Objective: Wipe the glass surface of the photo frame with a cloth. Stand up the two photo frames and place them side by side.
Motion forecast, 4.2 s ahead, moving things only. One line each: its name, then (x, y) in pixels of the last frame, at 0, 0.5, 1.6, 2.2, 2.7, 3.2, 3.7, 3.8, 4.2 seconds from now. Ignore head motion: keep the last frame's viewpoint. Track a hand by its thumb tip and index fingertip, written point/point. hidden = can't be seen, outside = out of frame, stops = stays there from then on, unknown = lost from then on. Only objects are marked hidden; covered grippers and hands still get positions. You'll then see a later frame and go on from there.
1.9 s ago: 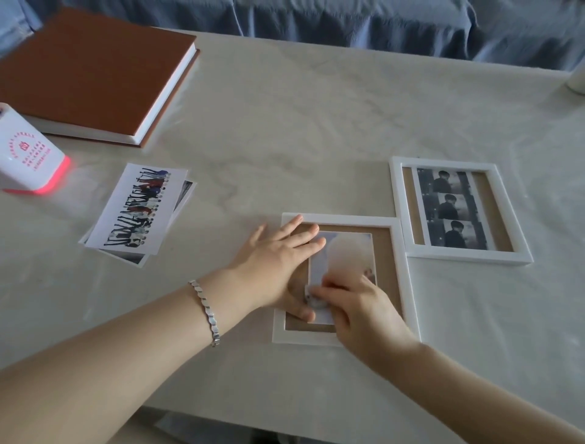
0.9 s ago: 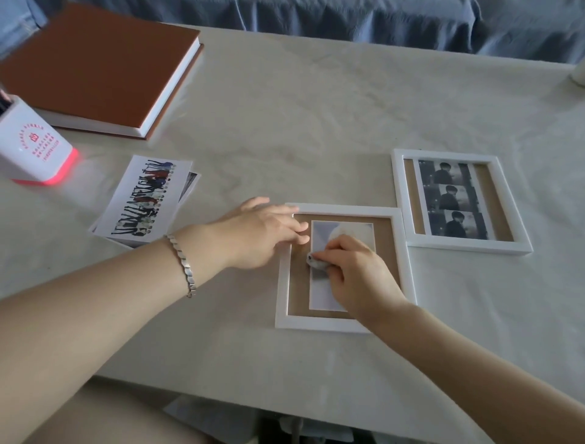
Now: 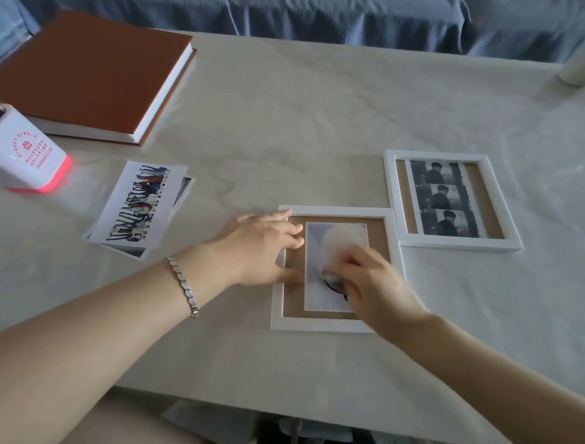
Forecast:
small grey-blue cloth: (331, 276) (361, 260) (342, 315) (373, 225) (386, 293) (443, 277) (574, 272) outside outside
left hand: (304, 272)/(306, 237) (308, 293)/(304, 238) (309, 290)/(330, 242) (307, 291)/(331, 243) (308, 292)/(330, 242) (413, 272)/(404, 247) (407, 251)/(407, 247) (366, 241)/(373, 239) (286, 245)/(263, 224)
right hand: (344, 283)/(327, 274) (366, 252)/(358, 254) (355, 316)/(334, 314) (374, 219)/(378, 230) (391, 289)/(385, 301) (432, 271)/(436, 268) (563, 275)/(576, 262) (580, 308)/outside (475, 287)/(473, 267)

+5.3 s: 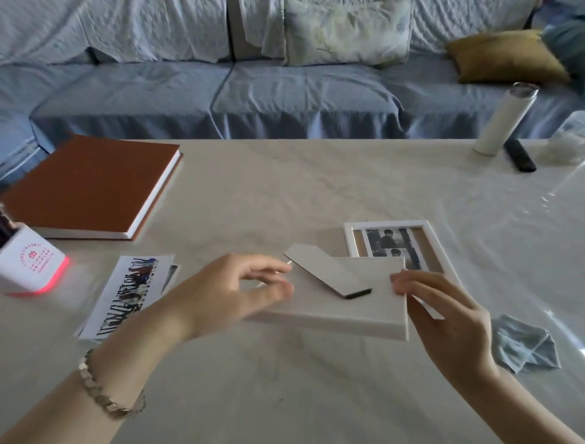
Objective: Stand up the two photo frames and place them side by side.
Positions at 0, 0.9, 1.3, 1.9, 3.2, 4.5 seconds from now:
white frame with color portrait: (329, 295) (324, 260) (284, 210) stops
white frame with black-and-white photo strip: (400, 259) (400, 259) (400, 259) (400, 259) (411, 290) (436, 242)
left hand: (303, 291)/(303, 273) (330, 251)/(318, 202) (243, 163)/(232, 173) (254, 166)/(222, 168) (360, 293)/(360, 292) (397, 224)/(384, 215)
right hand: (403, 286)/(391, 283) (343, 263)/(340, 253) (312, 197)/(308, 190) (357, 227)/(360, 212) (451, 319)/(443, 298) (514, 207)/(462, 218)

